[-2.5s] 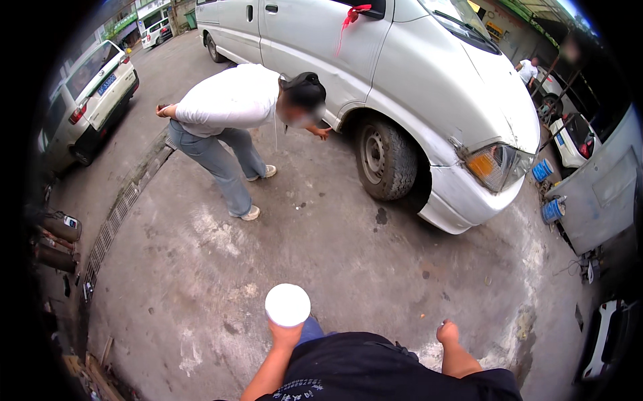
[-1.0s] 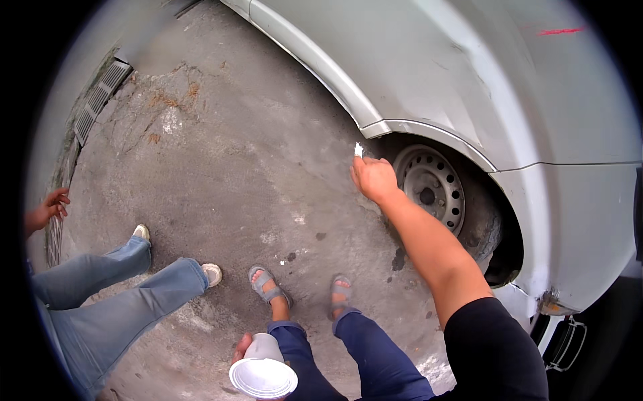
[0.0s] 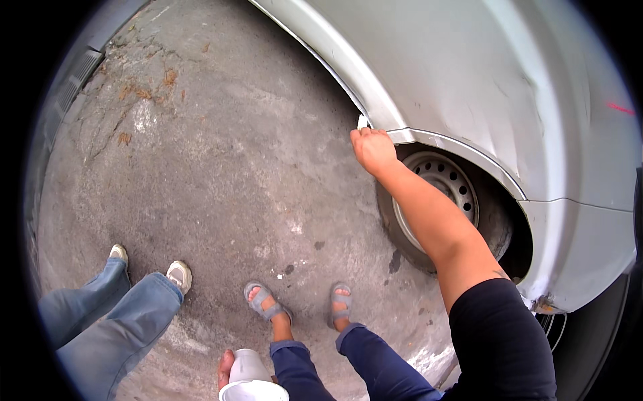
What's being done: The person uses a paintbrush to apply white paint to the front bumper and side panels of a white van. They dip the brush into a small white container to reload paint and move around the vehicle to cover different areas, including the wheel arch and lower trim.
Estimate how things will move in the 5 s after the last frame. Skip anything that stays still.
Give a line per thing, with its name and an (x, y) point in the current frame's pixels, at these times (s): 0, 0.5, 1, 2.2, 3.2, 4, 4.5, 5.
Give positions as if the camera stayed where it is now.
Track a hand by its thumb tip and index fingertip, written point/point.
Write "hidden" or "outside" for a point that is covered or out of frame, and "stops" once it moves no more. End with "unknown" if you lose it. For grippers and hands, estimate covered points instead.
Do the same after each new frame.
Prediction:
white plastic paint cup: (250, 381) (250, 378) outside outside (496, 396) (512, 377) (516, 371) (519, 367)
small paintbrush: (362, 127) (370, 122) (508, 200) hidden hidden outside outside outside
left hand: (273, 374)/(219, 366) (265, 368)/(214, 358) outside/(233, 379) outside outside/(500, 392) (508, 382)/(512, 377) (512, 375)/(515, 371) (516, 371)/(519, 367)
right hand: (362, 144)/(364, 141) (363, 140)/(365, 137) (502, 240)/(506, 228) outside outside outside outside outside

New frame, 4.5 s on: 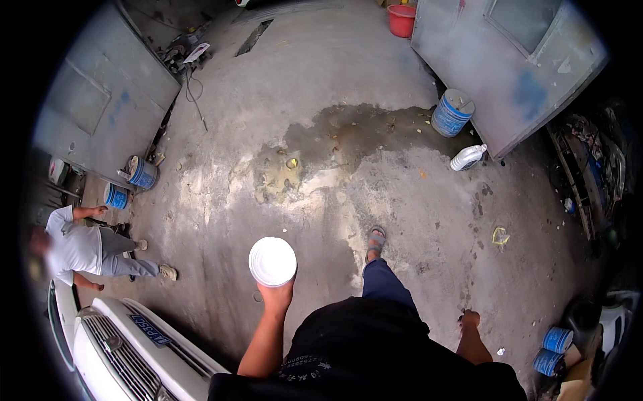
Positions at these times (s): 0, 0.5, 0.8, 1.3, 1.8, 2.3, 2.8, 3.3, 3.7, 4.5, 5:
white plastic paint cup: (272, 263) (271, 142) (265, 98) (248, 48) (242, 23) (228, 15) (218, 9) (204, 4) (193, 13) (182, 12) (181, 12)
small paintbrush: (463, 314) (450, 158) (435, 133) (398, 98) (347, 33) (314, 9) outside outside (237, 1) (209, 1) outside
left hand: (293, 265)/(275, 251) (293, 140)/(275, 135) (278, 97)/(266, 94) (258, 47)/(249, 46) (251, 21)/(244, 22) (235, 13)/(230, 14) (225, 8)/(220, 8) (210, 3)/(205, 4) (198, 12)/(193, 13) (186, 11)/(182, 12) (185, 11)/(182, 12)
right hand: (466, 310)/(462, 314) (452, 157)/(452, 160) (435, 131)/(434, 133) (396, 96)/(397, 98) (347, 32)/(347, 33) (314, 8)/(314, 10) outside outside outside (211, 0)/outside outside

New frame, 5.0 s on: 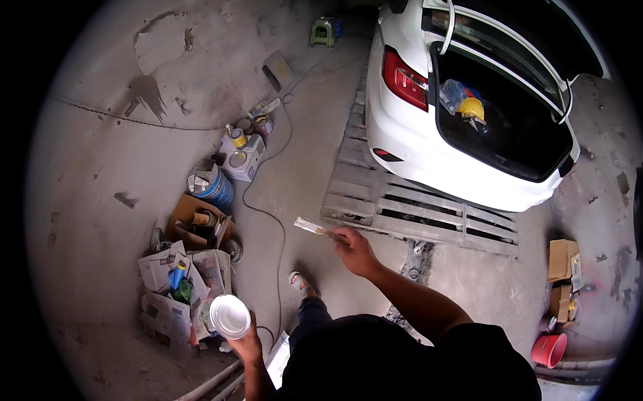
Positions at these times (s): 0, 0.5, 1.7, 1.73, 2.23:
white plastic paint cup: (230, 317) (204, 197) (253, 59) (254, 57) (281, 32)
small paintbrush: (321, 232) (283, 156) (299, 49) (300, 47) (320, 28)
left hand: (251, 315)/(231, 307) (221, 199)/(208, 190) (261, 62)/(256, 58) (262, 59)/(257, 56) (288, 33)/(283, 32)
right hand: (337, 244)/(336, 231) (294, 165)/(297, 157) (303, 50)/(306, 50) (304, 49)/(307, 48) (324, 30)/(326, 29)

